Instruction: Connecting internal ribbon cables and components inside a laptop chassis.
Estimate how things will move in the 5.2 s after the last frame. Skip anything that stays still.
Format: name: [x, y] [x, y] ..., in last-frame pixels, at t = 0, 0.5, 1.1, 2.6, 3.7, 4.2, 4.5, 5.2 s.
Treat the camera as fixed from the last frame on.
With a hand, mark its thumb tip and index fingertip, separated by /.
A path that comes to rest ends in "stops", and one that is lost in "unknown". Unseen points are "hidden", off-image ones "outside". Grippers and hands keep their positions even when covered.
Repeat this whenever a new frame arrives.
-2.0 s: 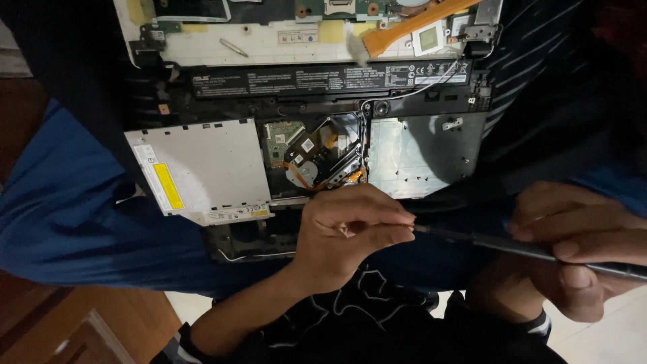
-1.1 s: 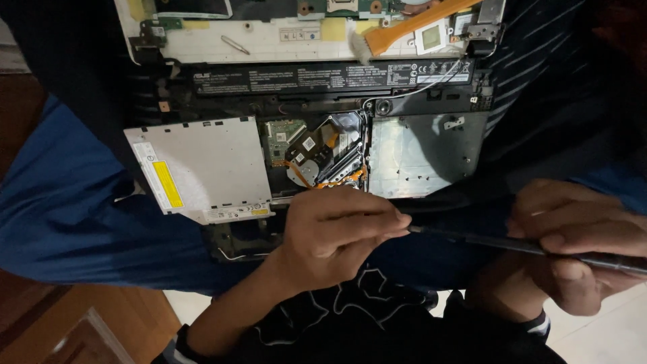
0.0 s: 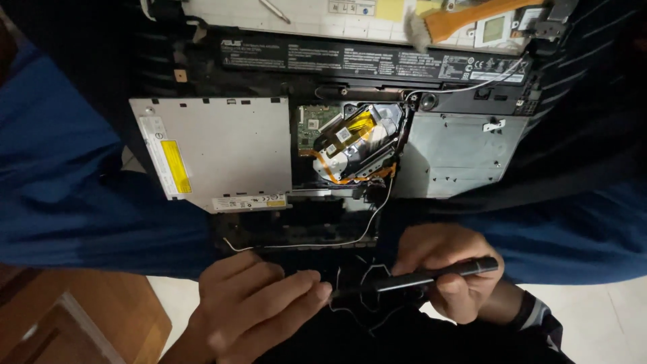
black precision screwdriver: [420, 278] [445, 283] [470, 281] [478, 268] [490, 286] [496, 294] [576, 283] [582, 229]
dark gray screwdriver bit: [336, 293] [372, 302] [401, 287] [371, 217] [366, 225] [370, 229] hidden hidden
left hand: [320, 293]/[325, 288] [361, 304]/[355, 300] [389, 290]/[389, 277] [370, 208]/[373, 196] [379, 212]/[369, 211] [383, 216]/[373, 218] [392, 208]/[391, 203] [415, 171]/[431, 161]
right hand: [445, 278]/[436, 262] [480, 283]/[464, 271] [496, 293]/[490, 274] [467, 278]/[513, 270] [485, 301]/[528, 287] [480, 311]/[532, 288] [579, 300]/[589, 286] [610, 238]/[626, 231]

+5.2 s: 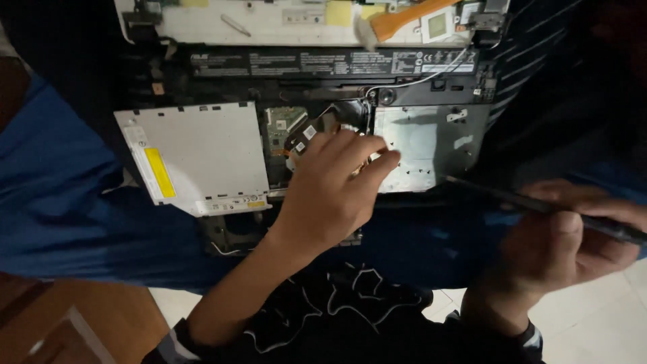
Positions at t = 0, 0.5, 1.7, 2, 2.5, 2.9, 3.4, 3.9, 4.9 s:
black precision screwdriver: [548, 208] [481, 232] [513, 186] [515, 188] [507, 186] [492, 203] [467, 241] [441, 248] [382, 250]
silver screwdriver bit: [236, 25] [236, 25] [236, 25] [236, 25] outside [283, 63] [356, 169] [352, 179] [326, 213]
left hand: [382, 164]/[393, 153] [366, 241]/[345, 240] [188, 17]/outside outside outside [293, 125]/[312, 109] [356, 187]/[362, 173] [357, 199]/[361, 187] [322, 207]/[345, 224]
right hand: [573, 213]/[589, 206] [514, 235]/[525, 223] [538, 182]/[544, 175] [538, 184]/[545, 175] [526, 184]/[538, 175] [503, 209]/[524, 195] [478, 270]/[516, 254] [445, 270]/[476, 265] [402, 282]/[408, 285]

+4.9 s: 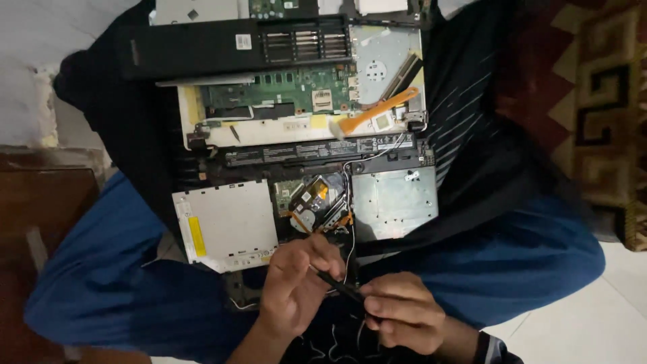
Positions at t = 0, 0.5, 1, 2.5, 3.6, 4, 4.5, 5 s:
black precision screwdriver: [359, 297] [485, 252] [469, 250] [402, 307] [413, 304] [421, 290] [423, 295] [425, 296]
silver screwdriver bit: [311, 268] [421, 221] [401, 226] [318, 243] [325, 243] [332, 241] [333, 248] [333, 250]
left hand: [305, 257]/[321, 269] [354, 231]/[357, 221] [359, 201]/[365, 198] [299, 248]/[288, 214] [297, 246]/[277, 218] [306, 245]/[281, 218] [307, 248]/[277, 235] [302, 252]/[282, 244]
right hand: [377, 324]/[382, 325] [498, 252]/[507, 250] [477, 254]/[491, 249] [406, 327]/[445, 326] [410, 325]/[433, 313] [413, 298]/[453, 300] [410, 294]/[440, 290] [415, 298]/[446, 292]

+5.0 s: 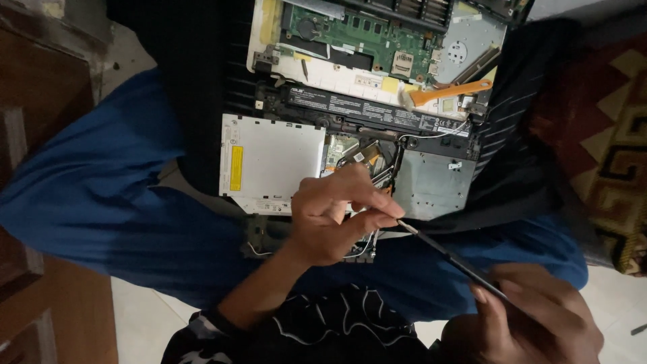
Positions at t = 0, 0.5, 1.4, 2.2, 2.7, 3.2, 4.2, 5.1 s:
black precision screwdriver: [487, 286] [485, 284] [486, 286] [485, 286] [484, 286] [487, 288] [457, 226] [458, 224]
silver screwdriver bit: [407, 226] [405, 233] [405, 236] [402, 241] [401, 241] [402, 243] [394, 200] [395, 194]
left hand: [393, 222]/[385, 210] [389, 229]/[390, 219] [388, 232]/[387, 222] [385, 238]/[383, 225] [384, 239]/[382, 226] [386, 240]/[383, 227] [357, 205]/[365, 186] [370, 220]/[384, 185]
right hand: [471, 286]/[515, 287] [476, 291]/[523, 292] [477, 294]/[525, 293] [477, 295]/[518, 294] [477, 294]/[519, 292] [480, 294]/[516, 291] [459, 231]/[466, 222] [463, 230]/[462, 221]

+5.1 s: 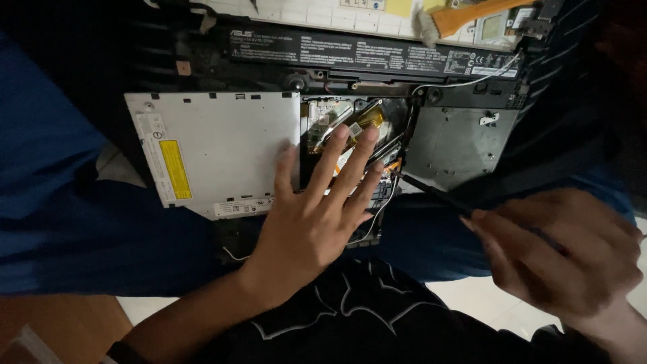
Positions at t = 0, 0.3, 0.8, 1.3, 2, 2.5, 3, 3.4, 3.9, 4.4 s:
black precision screwdriver: [477, 215] [476, 212] [470, 210] [463, 211] [440, 210] [443, 214] [442, 214] [439, 211] [446, 213] [473, 224]
left hand: [365, 204]/[381, 163] [370, 213]/[381, 164] [372, 216]/[380, 165] [374, 219]/[380, 163] [342, 190]/[356, 167] [380, 220]/[378, 165] [349, 192]/[365, 176] [350, 195]/[365, 179] [371, 190]/[371, 167] [364, 188]/[375, 162]
right hand: [483, 222]/[484, 214] [479, 218]/[486, 210] [469, 213]/[477, 208] [469, 215]/[472, 208] [458, 239]/[464, 211] [449, 232]/[478, 223] [459, 230]/[475, 218] [465, 234]/[467, 218] [459, 225]/[466, 223] [484, 236]/[486, 219]

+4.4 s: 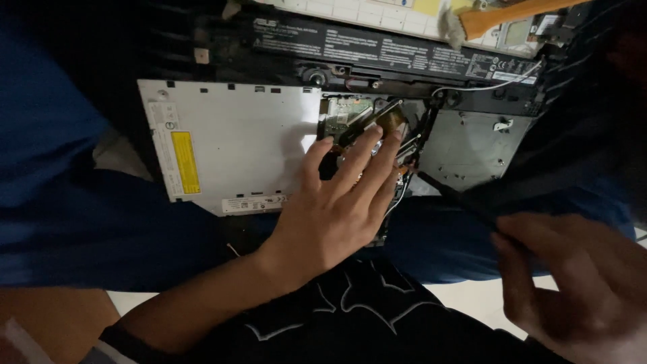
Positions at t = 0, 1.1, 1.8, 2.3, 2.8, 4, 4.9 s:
black precision screwdriver: [495, 224] [483, 222] [455, 210] [453, 202] [463, 206] [458, 206] [448, 209]
left hand: [380, 182]/[394, 156] [383, 185]/[390, 162] [391, 179]/[393, 157] [389, 172]/[388, 156] [382, 182]/[387, 170] [375, 186]/[383, 174] [382, 188]/[388, 173]
right hand: [505, 238]/[511, 220] [486, 240]/[497, 218] [487, 249]/[467, 218] [478, 210]/[474, 207] [482, 219]/[485, 214] [492, 241]/[475, 220] [480, 243]/[475, 223]

